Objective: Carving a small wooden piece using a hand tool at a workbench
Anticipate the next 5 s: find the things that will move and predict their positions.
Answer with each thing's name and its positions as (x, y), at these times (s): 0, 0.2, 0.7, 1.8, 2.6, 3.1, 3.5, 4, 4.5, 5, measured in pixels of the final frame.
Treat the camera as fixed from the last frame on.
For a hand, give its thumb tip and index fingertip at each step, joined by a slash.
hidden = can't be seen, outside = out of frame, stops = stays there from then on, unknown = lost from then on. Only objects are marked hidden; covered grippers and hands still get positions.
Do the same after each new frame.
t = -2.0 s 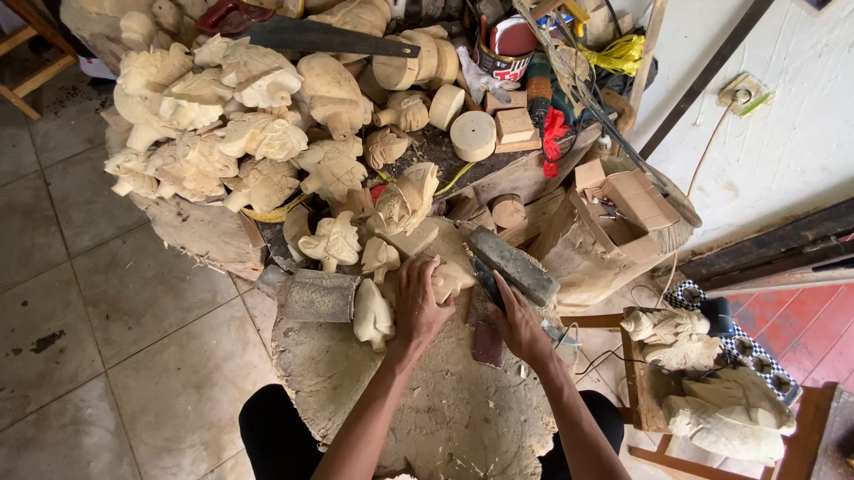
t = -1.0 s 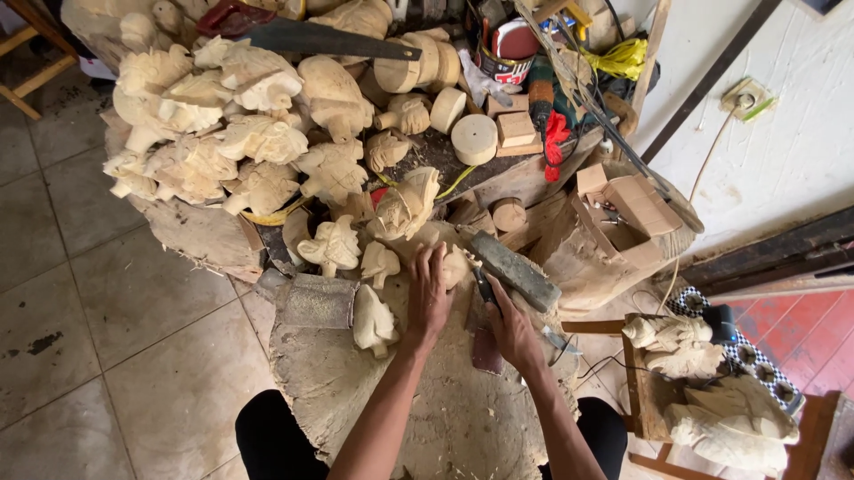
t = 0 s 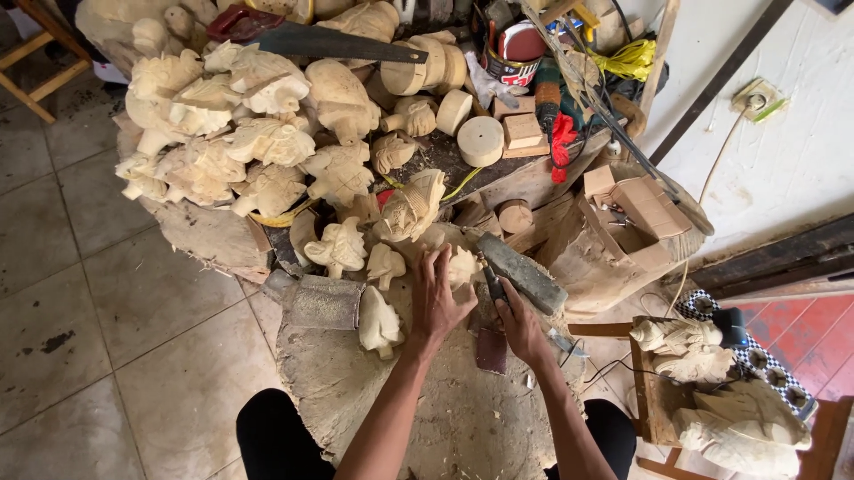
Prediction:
right hand: (500, 303)/(501, 279) (503, 302)/(505, 279) (490, 306)/(498, 280) (484, 296)/(485, 263) (475, 297)/(477, 263) (482, 293)/(481, 260) (481, 290)/(479, 257) (477, 288)/(475, 256) (478, 295)/(477, 264) (474, 304)/(473, 272)

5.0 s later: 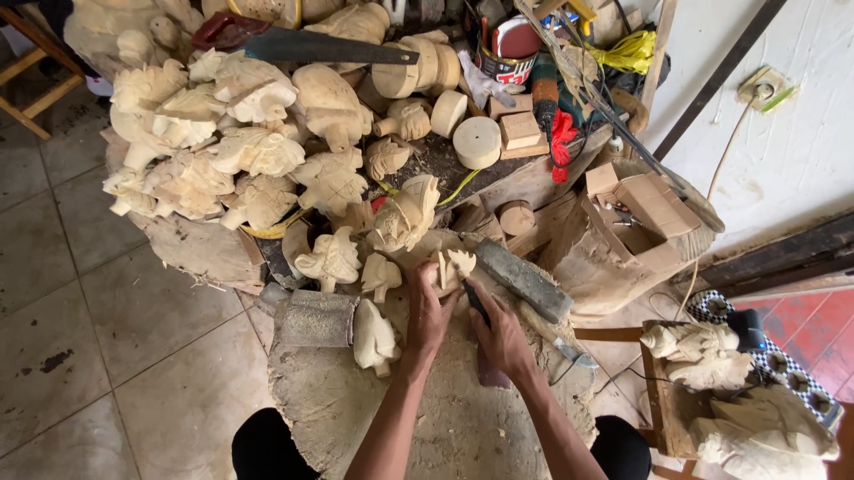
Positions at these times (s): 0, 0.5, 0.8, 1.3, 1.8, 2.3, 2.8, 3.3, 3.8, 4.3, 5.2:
right hand: (473, 316)/(471, 282) (470, 319)/(466, 290) (475, 316)/(474, 286) (489, 305)/(484, 278) (487, 310)/(482, 280) (482, 311)/(476, 282) (479, 310)/(471, 281) (478, 310)/(471, 280) (482, 300)/(479, 271) (476, 308)/(471, 278) (481, 307)/(480, 279)

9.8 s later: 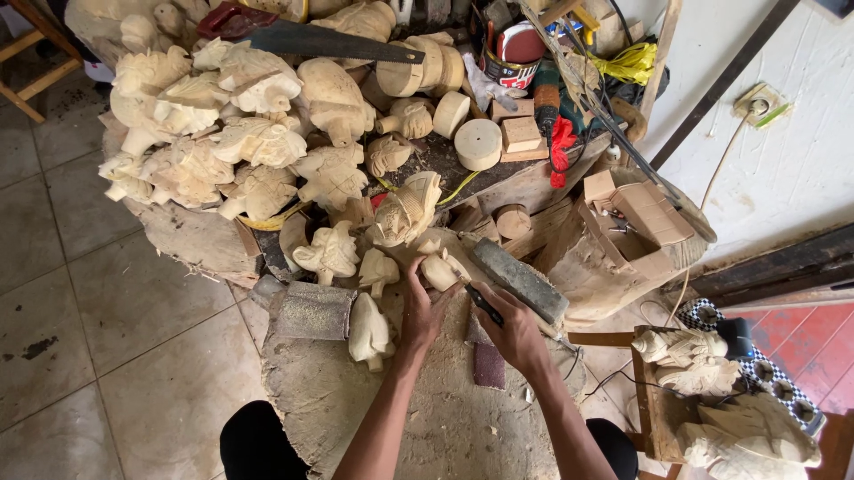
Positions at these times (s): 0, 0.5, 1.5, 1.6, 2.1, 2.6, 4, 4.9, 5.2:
right hand: (478, 315)/(474, 286) (482, 311)/(478, 283) (477, 314)/(471, 286) (479, 310)/(475, 281) (476, 312)/(473, 284) (477, 313)/(472, 285) (471, 317)/(468, 289) (470, 301)/(465, 275) (467, 297)/(462, 271)

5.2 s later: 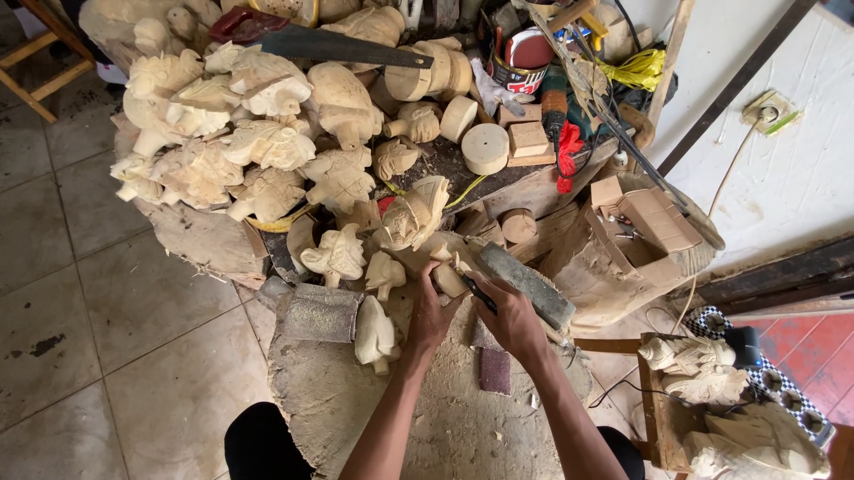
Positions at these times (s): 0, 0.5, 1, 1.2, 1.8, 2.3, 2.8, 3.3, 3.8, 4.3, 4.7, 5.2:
black-handled carving knife: (476, 291) (487, 302) (477, 292) (476, 291) (482, 297) (476, 290) (490, 302) (483, 299) (475, 288) (484, 298) (477, 292) (477, 290)
right hand: (473, 302)/(468, 276) (484, 316)/(479, 288) (474, 303)/(467, 275) (472, 301)/(466, 275) (478, 306)/(472, 279) (470, 297)/(466, 273) (485, 316)/(482, 289) (481, 314)/(475, 286) (468, 295)/(462, 269) (478, 305)/(471, 277) (472, 299)/(466, 272) (472, 299)/(464, 272)

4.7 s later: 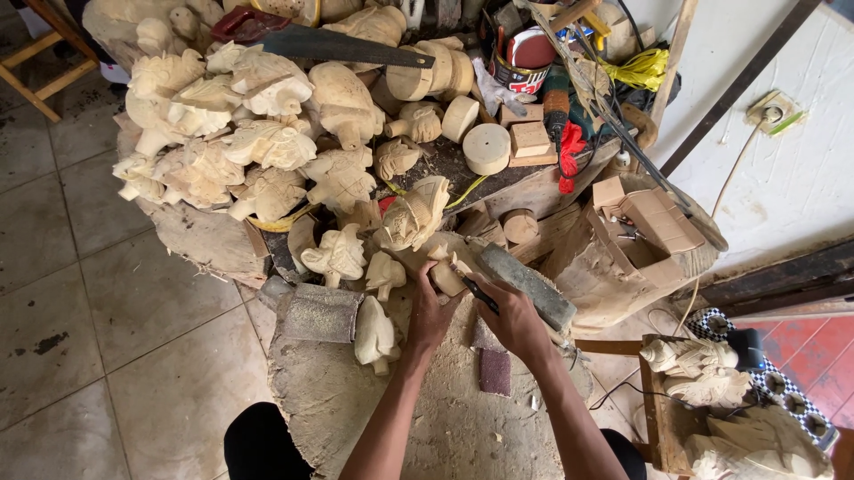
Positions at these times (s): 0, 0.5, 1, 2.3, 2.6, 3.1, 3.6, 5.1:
black-handled carving knife: (478, 292) (478, 290) (486, 300) (477, 290) (476, 290) (493, 304) (479, 300) (477, 292)
right hand: (473, 299)/(466, 272) (472, 299)/(464, 272) (482, 311)/(474, 284) (472, 298)/(465, 269) (471, 297)/(464, 268) (488, 314)/(482, 287) (477, 314)/(474, 293) (474, 301)/(465, 272)

